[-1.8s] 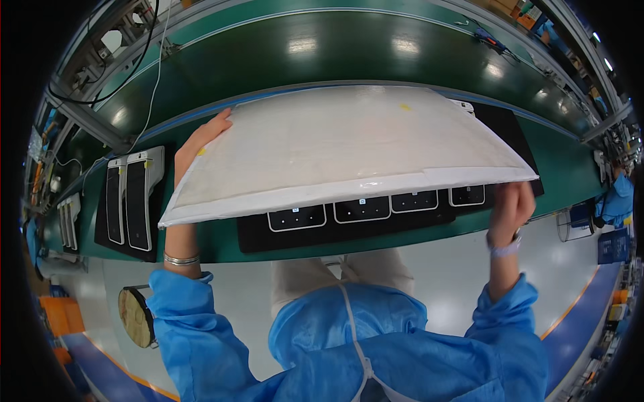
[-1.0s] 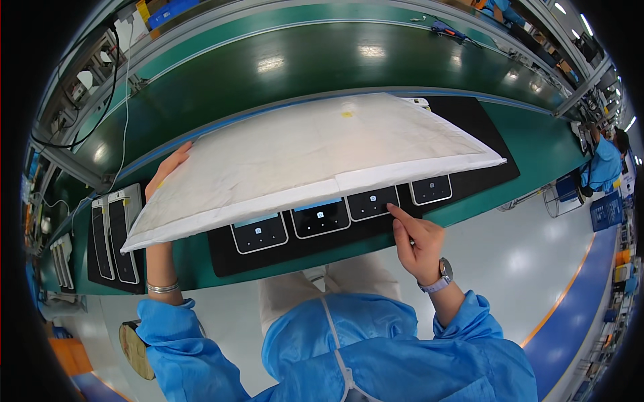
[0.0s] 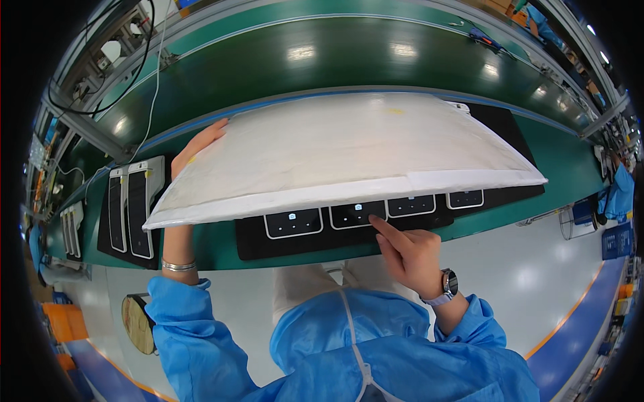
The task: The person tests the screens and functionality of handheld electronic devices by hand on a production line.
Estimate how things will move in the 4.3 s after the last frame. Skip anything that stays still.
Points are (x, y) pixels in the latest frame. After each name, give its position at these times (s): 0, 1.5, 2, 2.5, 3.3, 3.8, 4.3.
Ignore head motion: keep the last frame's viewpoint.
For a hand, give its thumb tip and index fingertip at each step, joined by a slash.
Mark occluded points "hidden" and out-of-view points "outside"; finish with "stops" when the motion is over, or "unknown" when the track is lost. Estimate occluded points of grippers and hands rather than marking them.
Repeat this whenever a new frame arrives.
large white board: (342, 153) (426, 134) (428, 153) (430, 150) (383, 50) (311, 38) (315, 41)
left hand: (219, 153)/(221, 130) (322, 124)/(324, 102) (325, 135)/(331, 107) (325, 136)/(329, 108) (264, 66)/(271, 79) (226, 56)/(232, 70) (233, 69)/(230, 75)
right hand: (381, 237)/(372, 216) (477, 219)/(478, 201) (471, 223)/(474, 204) (473, 222)/(475, 203) (485, 220)/(484, 204) (499, 205)/(497, 189) (485, 207)/(482, 194)

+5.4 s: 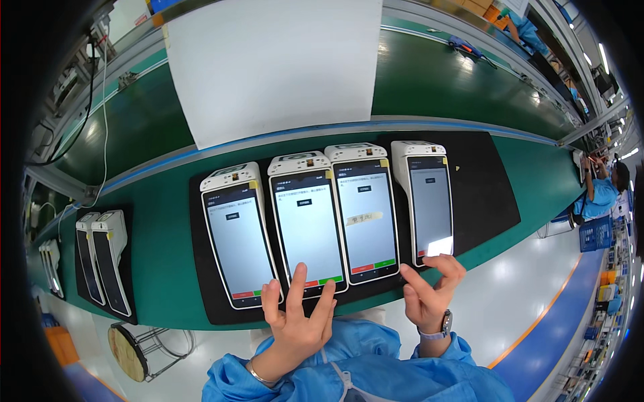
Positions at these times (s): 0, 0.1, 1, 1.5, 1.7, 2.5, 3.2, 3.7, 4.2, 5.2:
white handheld terminal: (238, 236) (238, 236) (241, 236) (206, 224) (203, 219) (236, 231) stops
white handheld terminal: (308, 225) (308, 225) (308, 225) (308, 225) (308, 225) (308, 225) (293, 216) (286, 193) (313, 229) (311, 224)
white handheld terminal with tape label: (364, 214) (364, 214) (364, 214) (364, 214) (364, 214) (372, 209) (388, 197) (386, 202) (372, 214) (372, 214)
white handheld terminal: (426, 204) (426, 204) (426, 203) (438, 192) (433, 199) stops
left hand: (324, 302)/(328, 288) (317, 305)/(321, 290) (284, 293)/(211, 264) (226, 297)/(190, 258) (210, 293)/(198, 252) (344, 307)/(292, 271) (315, 266)/(229, 227) (299, 231)/(208, 197) (342, 295)/(265, 254) (333, 300)/(329, 288)
right hand: (401, 286)/(398, 271) (407, 286)/(404, 270) (407, 264)/(469, 220) (437, 249)/(479, 213) (425, 254)/(481, 213) (368, 270)/(431, 220) (374, 253)/(453, 197) (366, 257)/(447, 201) (414, 278)/(439, 246) (400, 288)/(393, 272)

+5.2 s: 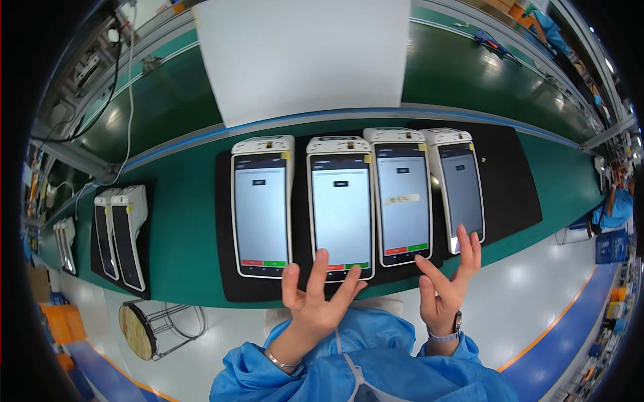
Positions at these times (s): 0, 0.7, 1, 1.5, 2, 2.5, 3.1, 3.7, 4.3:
left hand: (355, 285)/(352, 271) (341, 290)/(317, 270) (343, 276)/(311, 253) (335, 288)/(311, 274) (325, 293)/(305, 282) (315, 295)/(294, 284) (304, 275)/(230, 248) (313, 272)/(237, 254) (305, 277)/(244, 245)
right hand: (424, 276)/(418, 259) (498, 224)/(510, 204) (474, 223)/(503, 198) (441, 174)/(485, 142) (384, 177)/(436, 125) (393, 172)/(435, 129) (330, 169)/(365, 118) (280, 185)/(316, 126) (263, 187)/(275, 138)

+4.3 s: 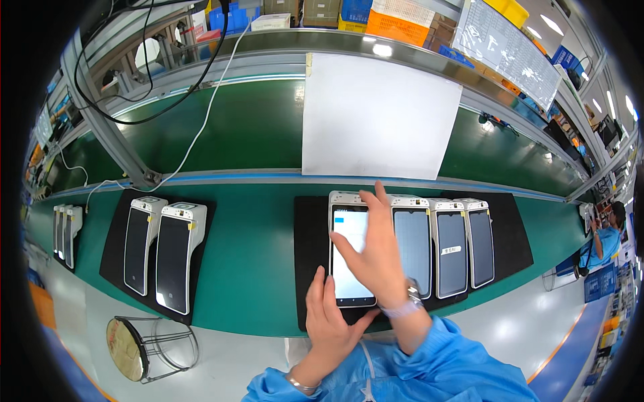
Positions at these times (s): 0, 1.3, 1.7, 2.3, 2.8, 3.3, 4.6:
left hand: (369, 309)/(331, 277) (316, 318)/(325, 303) (344, 320)/(353, 305) (369, 228)/(373, 213) (354, 280)/(359, 265) (348, 314)/(355, 298) (334, 270)/(339, 253)
right hand: (348, 231)/(370, 194) (428, 311)/(424, 294) (409, 315)/(405, 297) unknown

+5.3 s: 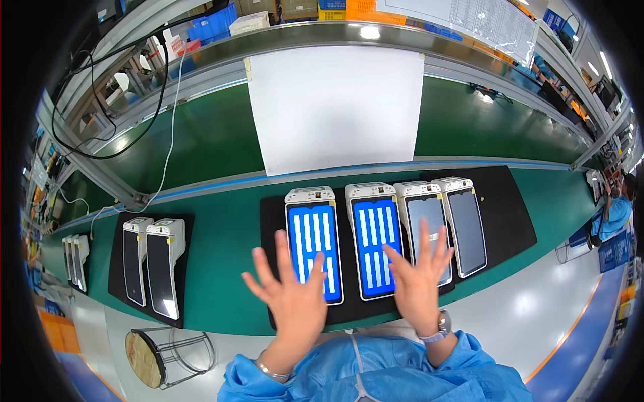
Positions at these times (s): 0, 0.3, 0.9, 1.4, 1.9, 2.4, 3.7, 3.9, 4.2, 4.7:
left hand: (315, 279)/(318, 261) (313, 281)/(312, 263) (431, 219)/(434, 204) (400, 228)/(400, 211) (394, 311)/(401, 292) (433, 302)/(435, 283) (424, 221)/(421, 209) (421, 248)/(422, 235) (419, 292)/(418, 279) (414, 257)/(412, 243)
right hand: (394, 268)/(385, 251) (490, 239)/(502, 218) (450, 220)/(444, 205) (476, 217)/(468, 207) (476, 286)/(468, 277) (449, 295)/(443, 280) (457, 212)/(451, 198) (456, 243)/(449, 228) (459, 280)/(450, 267) (461, 251)/(454, 237)

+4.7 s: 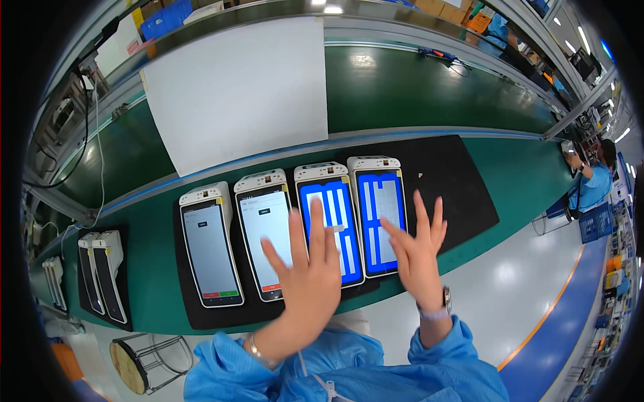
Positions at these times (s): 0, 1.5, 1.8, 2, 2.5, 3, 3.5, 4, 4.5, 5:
left hand: (329, 251)/(324, 236) (353, 255)/(351, 236) (304, 263)/(309, 243) (302, 274)/(304, 254) (189, 301)/(188, 285) (238, 314)/(239, 302) unknown
right hand: (394, 241)/(383, 224) (384, 250)/(376, 229) (411, 246)/(405, 228) (366, 270)/(355, 251) (382, 293)/(370, 273) (413, 288)/(409, 272) (363, 297)/(356, 282) (380, 285)/(375, 270) (403, 208)/(396, 194) (371, 313)/(360, 298)

